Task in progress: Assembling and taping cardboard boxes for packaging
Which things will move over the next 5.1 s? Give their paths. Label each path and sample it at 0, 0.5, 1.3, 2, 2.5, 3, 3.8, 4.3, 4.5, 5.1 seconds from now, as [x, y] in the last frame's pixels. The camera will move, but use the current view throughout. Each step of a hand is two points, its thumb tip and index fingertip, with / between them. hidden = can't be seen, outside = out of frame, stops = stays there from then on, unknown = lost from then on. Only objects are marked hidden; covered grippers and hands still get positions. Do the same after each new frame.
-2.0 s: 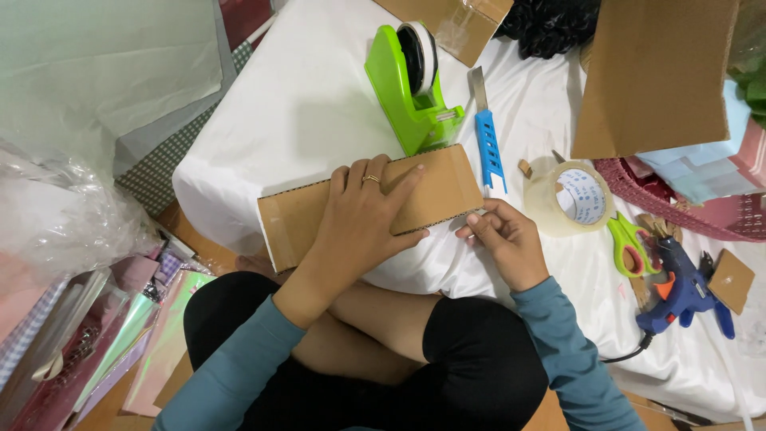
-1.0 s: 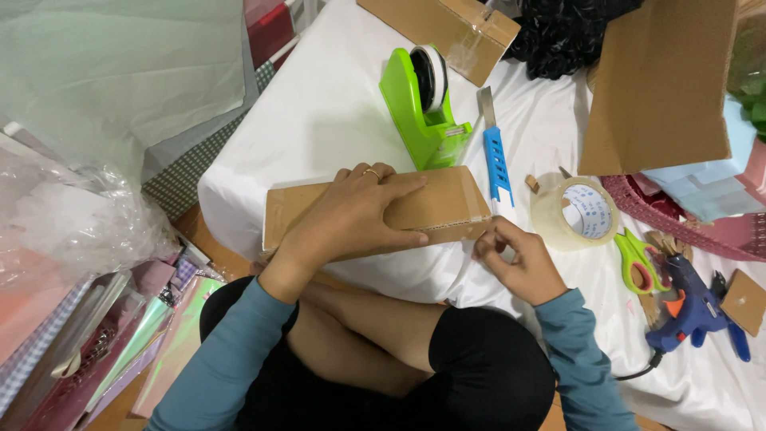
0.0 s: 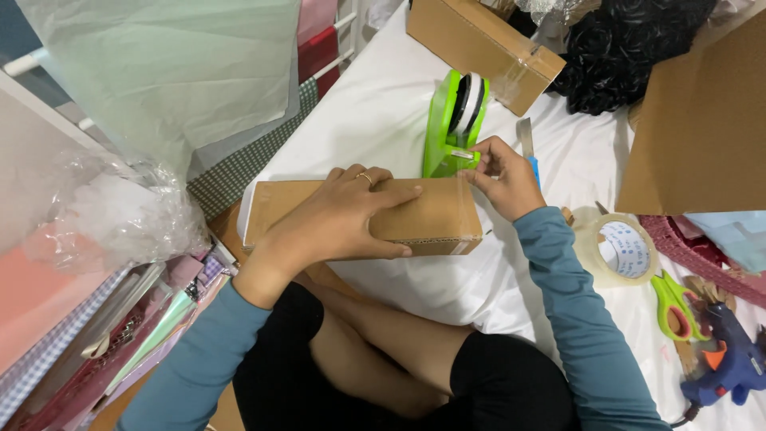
long cardboard box with white foam core: [363, 215] [366, 218] [372, 234] [369, 220] [372, 215] [372, 214] [373, 207] [381, 212] [376, 225] [368, 227]
left hand: [411, 256]/[410, 198] [414, 261]/[417, 204] [409, 288]/[428, 225] [404, 263]/[432, 197] [402, 256]/[433, 204] [433, 255]/[425, 201] [422, 236]/[414, 181] [436, 247]/[421, 199] [427, 257]/[423, 210] [406, 246]/[421, 223]
right hand: [463, 173]/[471, 153] [484, 165]/[472, 176] [471, 167]/[478, 180] [490, 170]/[474, 183] [478, 209]/[464, 189] [474, 217]/[471, 176] [503, 160]/[461, 167] [490, 163]/[462, 168] [477, 172]/[461, 171] [469, 183]/[459, 180]

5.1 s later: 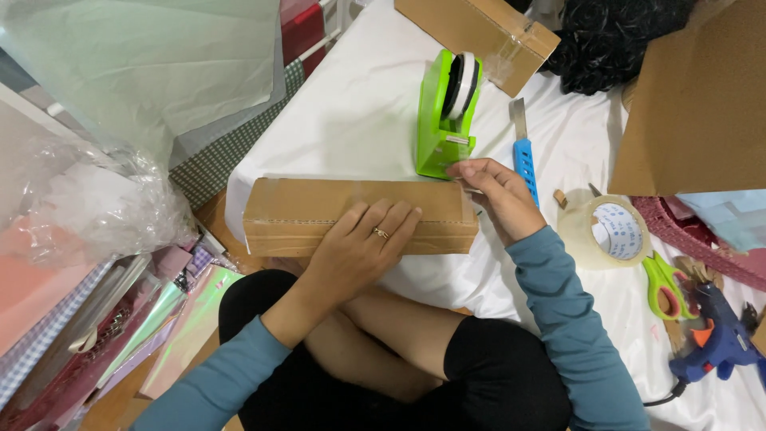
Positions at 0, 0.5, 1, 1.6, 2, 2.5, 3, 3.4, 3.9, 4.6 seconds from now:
long cardboard box with white foam core: [360, 217] [359, 219] [359, 216] [361, 212] [353, 202] [353, 201] [355, 200] [354, 206] [356, 207] [355, 192]
left hand: [399, 236]/[415, 211] [434, 261]/[405, 195] [427, 265]/[410, 188] [422, 269]/[426, 184] [405, 256]/[426, 175] [407, 214]/[426, 175] [427, 239]/[446, 174] [432, 229]/[448, 176] [431, 233]/[450, 183] [432, 205]/[454, 179]

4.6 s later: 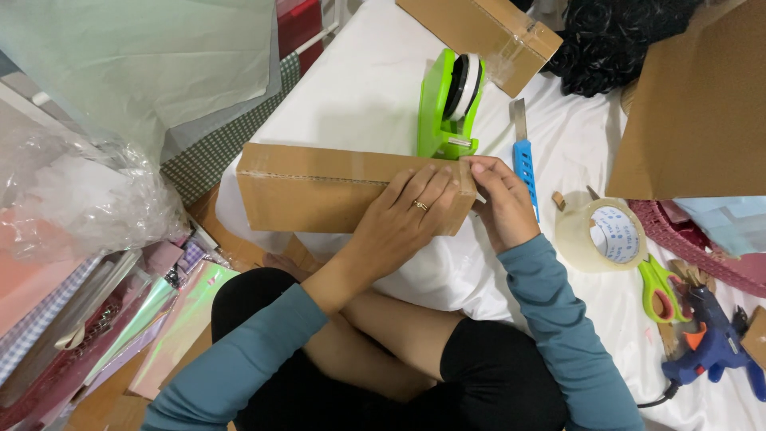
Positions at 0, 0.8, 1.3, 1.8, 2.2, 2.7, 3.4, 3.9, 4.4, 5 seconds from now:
long cardboard box with white foam core: [354, 190] [356, 193] [359, 192] [359, 197] [360, 197] [362, 197] [362, 197] [362, 198] [365, 206] [366, 206]
blue utility knife: [523, 158] [523, 158] [523, 158] [523, 160] [556, 146] [596, 158] [598, 147] [571, 157] [472, 188] [465, 188]
left hand: [433, 205]/[456, 179] [438, 216]/[458, 191] [428, 238]/[431, 160] [428, 230]/[424, 175] [427, 230]/[428, 174] [435, 222]/[432, 171] [433, 220]/[431, 175] [435, 227]/[432, 180] [427, 230]/[435, 192] [436, 221]/[437, 196]
right hand: [476, 169]/[464, 161] [461, 167]/[460, 167] [462, 166]/[462, 166] [508, 187]/[532, 165] [561, 173]/[556, 155] [606, 156]/[585, 164] [583, 182]/[574, 158] [570, 156]/[559, 165] [496, 196]/[472, 174] [470, 189]/[476, 201]

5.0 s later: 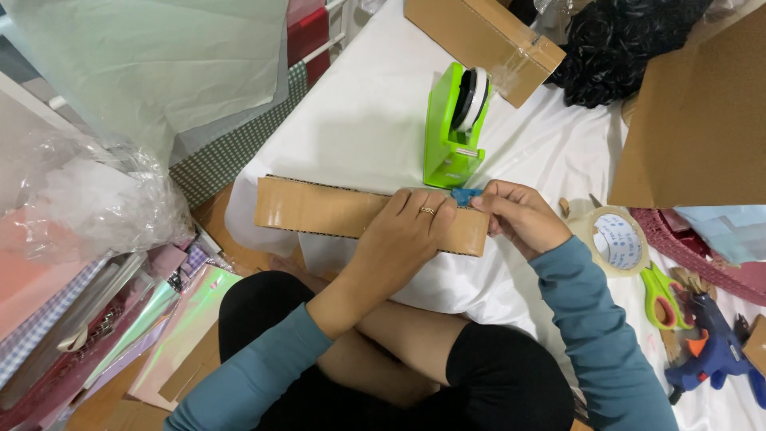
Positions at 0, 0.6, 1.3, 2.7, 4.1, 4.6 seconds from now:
long cardboard box with white foam core: [372, 215] [361, 229] [364, 257] [418, 232] [423, 284] [452, 309]
left hand: [441, 231]/[442, 206] [429, 276]/[431, 201] [428, 294]/[426, 216] [408, 255]/[387, 225] [434, 324]/[405, 247] [477, 352]/[434, 273]
right hand: [474, 200]/[480, 211] [467, 230]/[466, 193] [455, 240]/[462, 232] [416, 271]/[424, 216] [505, 266]/[424, 240] [508, 221]/[442, 239]

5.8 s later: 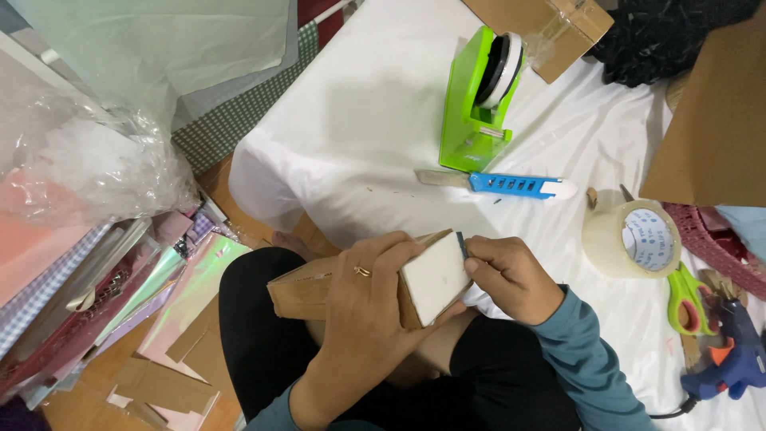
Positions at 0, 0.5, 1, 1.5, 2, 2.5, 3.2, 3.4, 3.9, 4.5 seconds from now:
long cardboard box with white foam core: [377, 285] [388, 284] [389, 283] [441, 272] [447, 261] [494, 237] [533, 192] [528, 199] [578, 183] outside
left hand: [465, 300]/[416, 244] [468, 305]/[414, 244] [465, 303]/[410, 244] [471, 306]/[424, 230] [484, 277]/[440, 214] [423, 308]/[403, 255] [441, 289]/[436, 227] [442, 290]/[440, 231] [449, 263]/[440, 209] [433, 223]/[433, 250]
right hand: [465, 259]/[488, 278] [488, 253]/[497, 278] [471, 257]/[491, 280] [486, 273]/[444, 224] [490, 231]/[464, 215] [641, 180]/[582, 180] [584, 192]/[545, 155] [583, 195]/[537, 163] [637, 201]/[604, 151] outside

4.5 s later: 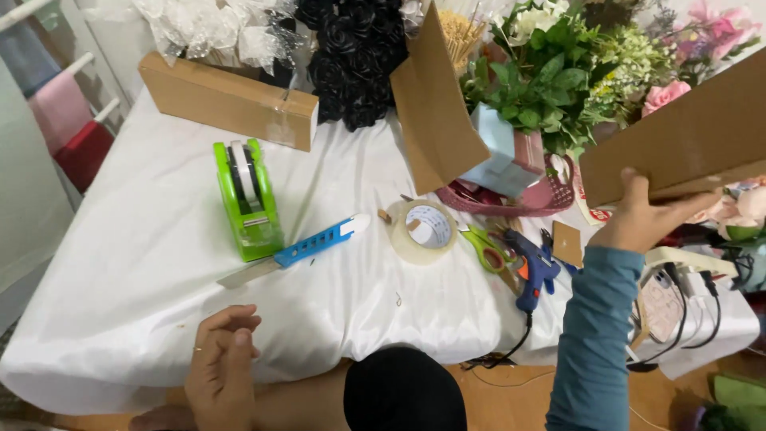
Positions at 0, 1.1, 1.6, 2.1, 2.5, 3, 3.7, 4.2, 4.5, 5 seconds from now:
long cardboard box with white foam core: [688, 138] [612, 150] hidden hidden hidden hidden hidden hidden hidden hidden
left hand: [238, 335]/[255, 357] [116, 377]/[146, 376] outside outside unknown
right hand: [635, 171]/[725, 185] [554, 176]/[598, 191] unknown

